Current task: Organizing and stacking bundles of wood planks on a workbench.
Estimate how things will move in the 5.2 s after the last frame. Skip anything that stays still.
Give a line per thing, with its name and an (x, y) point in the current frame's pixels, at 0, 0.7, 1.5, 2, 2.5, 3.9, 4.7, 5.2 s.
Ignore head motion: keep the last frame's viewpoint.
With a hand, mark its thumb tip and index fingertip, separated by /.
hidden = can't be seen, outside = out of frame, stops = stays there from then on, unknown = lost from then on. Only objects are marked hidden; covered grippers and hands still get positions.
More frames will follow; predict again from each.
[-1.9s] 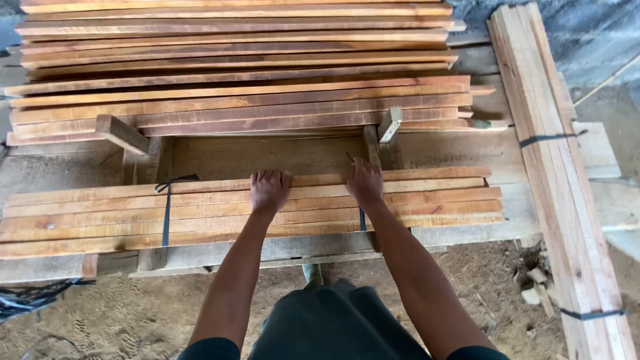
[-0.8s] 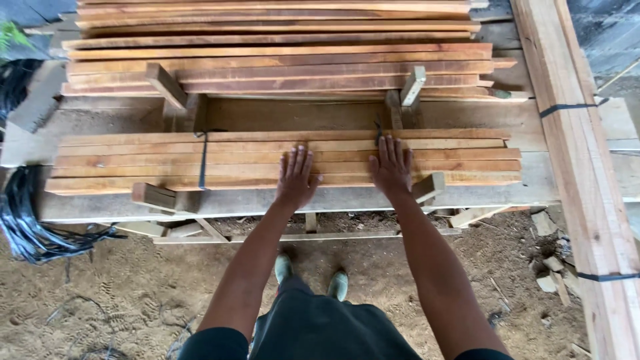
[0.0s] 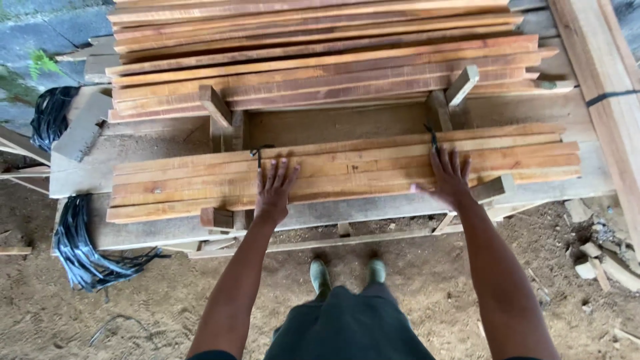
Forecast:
strapped bundle of orange wood planks: (345, 173) (341, 179) (336, 127) (334, 129) (333, 130) stops
left hand: (282, 202)/(297, 166) (279, 207)/(299, 173) (266, 147)/(265, 106) (267, 141)/(262, 106) (284, 138)/(275, 109) (312, 138)/(304, 113) (308, 140)/(299, 115) (309, 141)/(298, 117)
right hand: (414, 187)/(430, 148) (435, 186)/(429, 159) (437, 132)/(440, 95) (421, 134)/(428, 95) (407, 137)/(421, 100) (412, 134)/(415, 107) (421, 130)/(429, 111) (417, 135)/(430, 109)

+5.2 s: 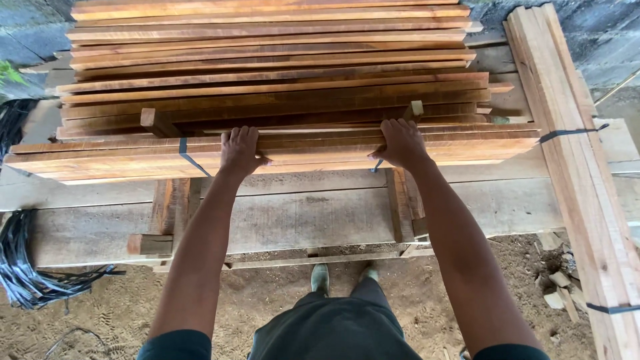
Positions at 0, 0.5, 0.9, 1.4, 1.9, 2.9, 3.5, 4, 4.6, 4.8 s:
strapped bundle of orange wood planks: (285, 153) (286, 157) (293, 157) (294, 156) (300, 154) (294, 153) (294, 152) (303, 150) (288, 157) (287, 156)
left hand: (267, 164)/(255, 139) (341, 166)/(328, 134) (355, 165)/(347, 138) (355, 163)/(344, 137) (368, 157)/(345, 139) (370, 157)/(349, 137) (367, 159)/(357, 133) (305, 158)/(298, 133) (250, 168)/(235, 143) (249, 169)/(235, 143)
right hand: (373, 159)/(386, 134) (376, 163)/(381, 137) (439, 161)/(440, 139) (471, 159)/(479, 138) (467, 154)/(484, 137) (466, 155)/(480, 136) (391, 165)/(398, 131) (377, 156)/(385, 129) (368, 162)/(375, 136) (367, 161)/(375, 134)

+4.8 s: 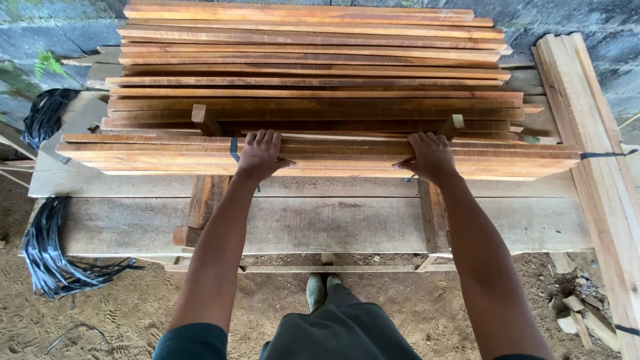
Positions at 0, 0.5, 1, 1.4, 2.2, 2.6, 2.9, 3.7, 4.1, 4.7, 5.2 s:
strapped bundle of orange wood planks: (324, 157) (321, 156) (323, 157) (331, 156) (323, 154) (323, 152) (319, 153) (311, 153) (315, 151) (308, 151) (302, 150)
left hand: (286, 167)/(277, 141) (288, 168)/(277, 141) (285, 169)/(274, 141) (248, 167)/(240, 139) (174, 164)/(154, 137) (176, 162)/(156, 135) (170, 162)/(154, 133) (70, 139)/(95, 136) (82, 142)/(101, 139) (59, 127)/(92, 132) (50, 129)/(81, 134)
right hand: (401, 167)/(411, 141) (392, 168)/(408, 143) (361, 170)/(374, 142) (286, 168)/(301, 143) (270, 164)/(292, 143) (272, 162)/(290, 138) (272, 164)/(286, 135) (210, 157)/(234, 134) stops

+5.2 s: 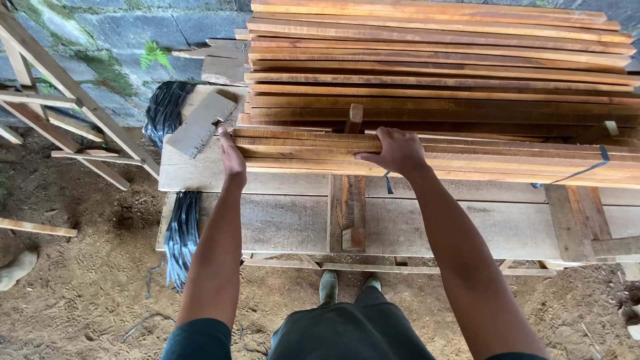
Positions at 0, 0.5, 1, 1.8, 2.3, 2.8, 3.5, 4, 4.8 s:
left hand: (219, 125)/(227, 131) (227, 131)/(236, 141) (230, 152)/(233, 145) (246, 153)/(253, 158) (242, 150)/(254, 149) (233, 151)/(238, 156) (280, 128)/(238, 134) (409, 158)/(390, 133) (422, 166)/(430, 117)
right hand: (360, 159)/(382, 138) (362, 164)/(379, 139) (361, 161)/(378, 136) (359, 160)/(376, 136) (361, 164)/(377, 139) (358, 163)/(375, 140) (407, 173)/(412, 139) (509, 175)/(511, 141) (524, 172)/(533, 141)

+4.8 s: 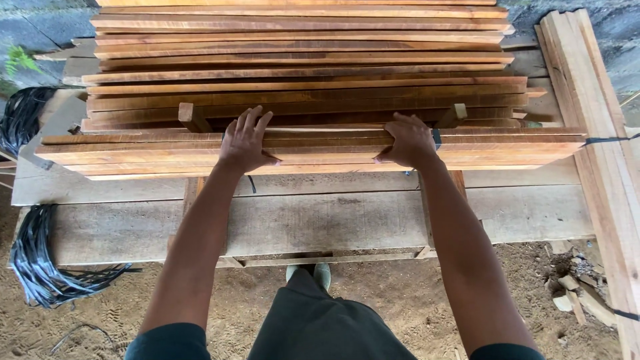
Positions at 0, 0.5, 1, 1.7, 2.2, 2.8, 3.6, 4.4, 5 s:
strapped bundle of orange wood planks: (322, 152) (322, 150) (322, 192) (322, 173) (323, 170) (331, 166) (323, 169) (316, 164) (325, 140)
left hand: (275, 164)/(270, 113) (276, 165)/(264, 138) (273, 207)/(260, 180) (275, 171)/(272, 149) (319, 160)/(310, 136) (303, 181)/(296, 153) (264, 195)/(286, 163) (265, 185)/(283, 153) (267, 143)/(273, 120)
right hand: (375, 162)/(385, 129) (379, 163)/(393, 139) (386, 199)/(397, 179) (371, 172)/(381, 148) (342, 156)/(355, 133) (377, 171)/(386, 146) (398, 191)/(390, 159) (401, 183)/(387, 151) (415, 137)/(416, 120)

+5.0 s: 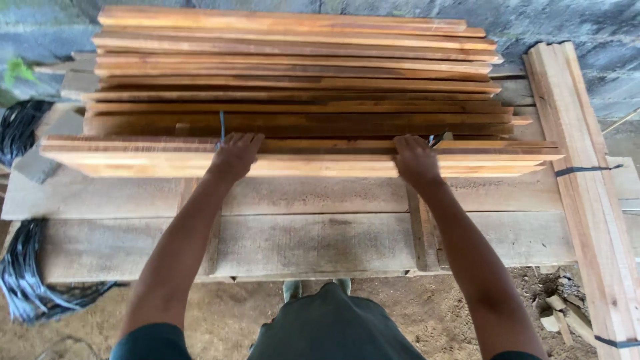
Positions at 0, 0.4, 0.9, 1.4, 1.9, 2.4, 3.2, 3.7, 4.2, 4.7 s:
strapped bundle of orange wood planks: (310, 158) (313, 160) (315, 156) (315, 160) (316, 158) (317, 158) (317, 162) (317, 197) (312, 187) (312, 185)
left hand: (252, 160)/(258, 138) (310, 170)/(314, 139) (287, 163)/(284, 138) (272, 167)/(264, 144) (279, 168)/(268, 143) (281, 169)/(270, 145) (281, 175)/(268, 153) (279, 205)/(267, 179) (279, 194)/(268, 171) (274, 181)/(264, 156)
right hand: (400, 156)/(400, 141) (342, 171)/(347, 144) (357, 167)/(357, 138) (376, 169)/(386, 145) (369, 170)/(383, 145) (368, 168)/(380, 147) (369, 176)/(388, 156) (370, 209)/(389, 192) (363, 188)/(382, 173) (358, 180)/(374, 154)

